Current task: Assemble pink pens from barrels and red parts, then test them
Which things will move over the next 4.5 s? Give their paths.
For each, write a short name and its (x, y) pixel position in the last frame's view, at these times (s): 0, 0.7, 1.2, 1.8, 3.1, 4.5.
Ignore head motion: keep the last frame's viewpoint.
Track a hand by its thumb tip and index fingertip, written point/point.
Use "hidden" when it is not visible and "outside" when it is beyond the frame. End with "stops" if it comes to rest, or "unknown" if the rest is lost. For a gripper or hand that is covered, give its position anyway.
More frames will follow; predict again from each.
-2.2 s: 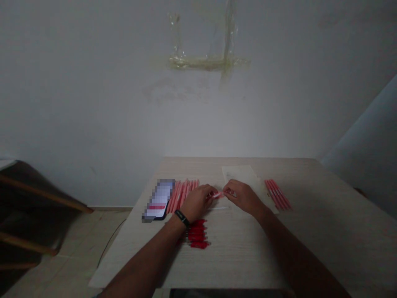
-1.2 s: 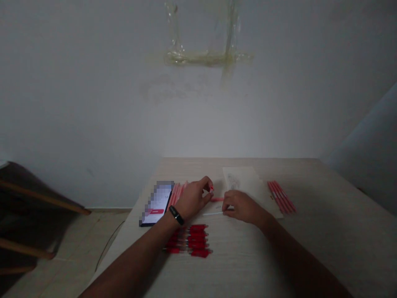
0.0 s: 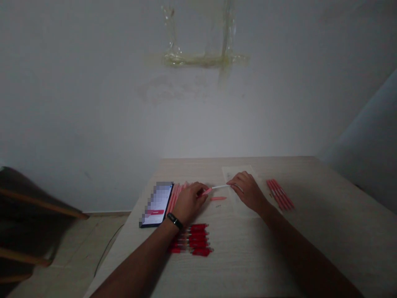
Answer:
white pen refill: (220, 186) (219, 195) (219, 196) (217, 188) (219, 193) (215, 192)
pink pen front section: (219, 199) (219, 199) (219, 199) (219, 199) (219, 199) (226, 190)
left hand: (208, 194)/(208, 193) (209, 198)/(212, 197) (211, 201)/(214, 200) (209, 196)/(209, 196) (208, 199)/(209, 200) (205, 197)/(207, 197)
right hand: (230, 186)/(228, 186) (225, 194)/(221, 195) (222, 196)/(221, 195) (223, 199)/(226, 200) (229, 189)/(230, 191) (228, 191)/(229, 191)

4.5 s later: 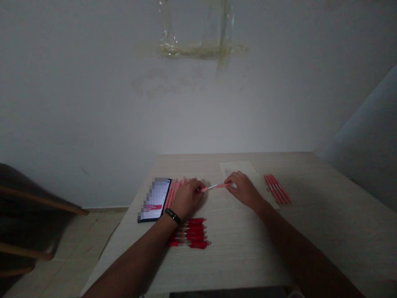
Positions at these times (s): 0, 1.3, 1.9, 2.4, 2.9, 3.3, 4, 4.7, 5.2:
pink pen (main barrel): (203, 190) (203, 191) (209, 192) (209, 191) (209, 192) (209, 192) (209, 194) (209, 193) (213, 193)
left hand: (203, 192)/(204, 192) (203, 192)/(204, 193) (205, 195)/(209, 194) (206, 194)/(210, 194) (206, 194)/(210, 194) (206, 194)/(210, 194) (208, 195)/(210, 195) (209, 194)/(209, 195) (212, 196)/(212, 195)
right hand: (226, 186)/(226, 186) (229, 183)/(229, 183) (220, 191)/(221, 191) (220, 192)/(223, 190) (221, 190)/(224, 193) (220, 191)/(223, 192) (221, 189)/(225, 196) (220, 192)/(224, 193) (221, 187)/(223, 184)

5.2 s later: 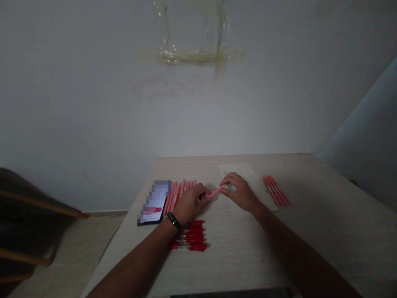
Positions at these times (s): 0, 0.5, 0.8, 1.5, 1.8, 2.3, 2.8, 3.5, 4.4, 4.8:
pink pen (main barrel): (212, 195) (203, 188) (204, 190) (200, 188) (200, 187) (198, 186) (201, 187) (243, 175) (243, 182) (244, 178)
left hand: (211, 198)/(211, 197) (208, 189)/(205, 191) (209, 191)/(206, 193) (205, 188)/(203, 191) (203, 186)/(202, 190) (204, 186)/(202, 189) (208, 188)/(207, 191) (216, 198)/(217, 197) (235, 211)/(234, 200) (235, 211)/(235, 199)
right hand: (220, 189)/(222, 186) (222, 193)/(220, 193) (222, 193)/(222, 194) (218, 192)/(218, 193) (216, 194)/(215, 194) (218, 193)/(215, 194) (217, 199)/(216, 194) (247, 170)/(247, 170) (242, 180)/(243, 182) (243, 179)/(245, 181)

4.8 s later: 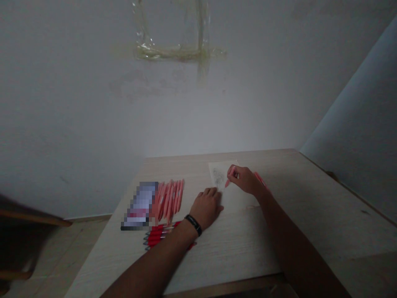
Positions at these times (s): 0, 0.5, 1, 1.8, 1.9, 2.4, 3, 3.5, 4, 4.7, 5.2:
pink pen (main barrel): (230, 176) (231, 174) (222, 170) (196, 185) (195, 186) (183, 184) (184, 186) (184, 187) (189, 188) (213, 178) (259, 173)
left hand: (222, 209)/(222, 196) (222, 208)/(222, 196) (217, 193)/(218, 194) (198, 188)/(203, 186) (198, 188)/(203, 187) (187, 184)/(193, 182) (188, 184)/(194, 182) (189, 184)/(194, 183) (191, 187)/(197, 185) (204, 201)/(206, 194) (207, 209)/(211, 203)
right hand: (229, 177)/(231, 179) (230, 172)/(231, 175) (224, 172)/(227, 171) (204, 190)/(207, 187) (204, 191)/(207, 187) (212, 184)/(209, 182) (211, 187)/(210, 185) (210, 188)/(210, 186) (211, 184)/(210, 189) (224, 187)/(225, 185) (268, 179)/(268, 181)

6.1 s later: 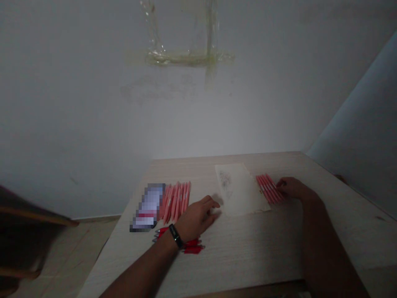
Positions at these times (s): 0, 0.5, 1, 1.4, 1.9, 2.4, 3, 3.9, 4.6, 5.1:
pink pen: (188, 197) (188, 197) (188, 197) (188, 197) (188, 197) (188, 197) (188, 197) (188, 197) (201, 193) (206, 199)
left hand: (219, 215)/(221, 210) (219, 217)/(222, 211) (220, 218)/(223, 211) (227, 239)/(233, 218) (228, 241)/(234, 217) (227, 239)/(231, 219) (225, 230)/(229, 212) (194, 202)/(195, 191) (202, 202)/(204, 192) (200, 202)/(206, 194)
right hand: (280, 190)/(277, 189) (274, 185)/(276, 186) (265, 192)/(275, 185) (264, 193)/(273, 188) (265, 193)/(274, 189) (266, 193)/(275, 189) (258, 191)/(264, 184) (222, 193)/(220, 192) stops

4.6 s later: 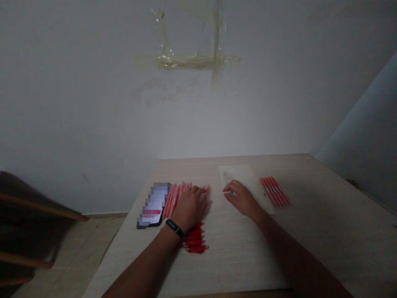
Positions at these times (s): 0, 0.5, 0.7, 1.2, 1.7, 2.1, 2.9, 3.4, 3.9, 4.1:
pink pen: (206, 193) (211, 199) (211, 194) (205, 197) (207, 192) (210, 200) stops
left hand: (206, 202)/(209, 192) (204, 202)/(210, 194) (204, 200)/(211, 195) (214, 197)/(209, 199) (205, 190)/(203, 191) (213, 201)/(213, 201) (212, 201)/(214, 203) stops
right hand: (226, 193)/(225, 193) (226, 193)/(225, 193) (225, 193)/(224, 193) (220, 199)/(219, 197) (222, 195)/(221, 196) (222, 196)/(220, 198) (220, 199)/(223, 203) (219, 201)/(221, 200) (216, 200)/(220, 201) (216, 201)/(220, 200)

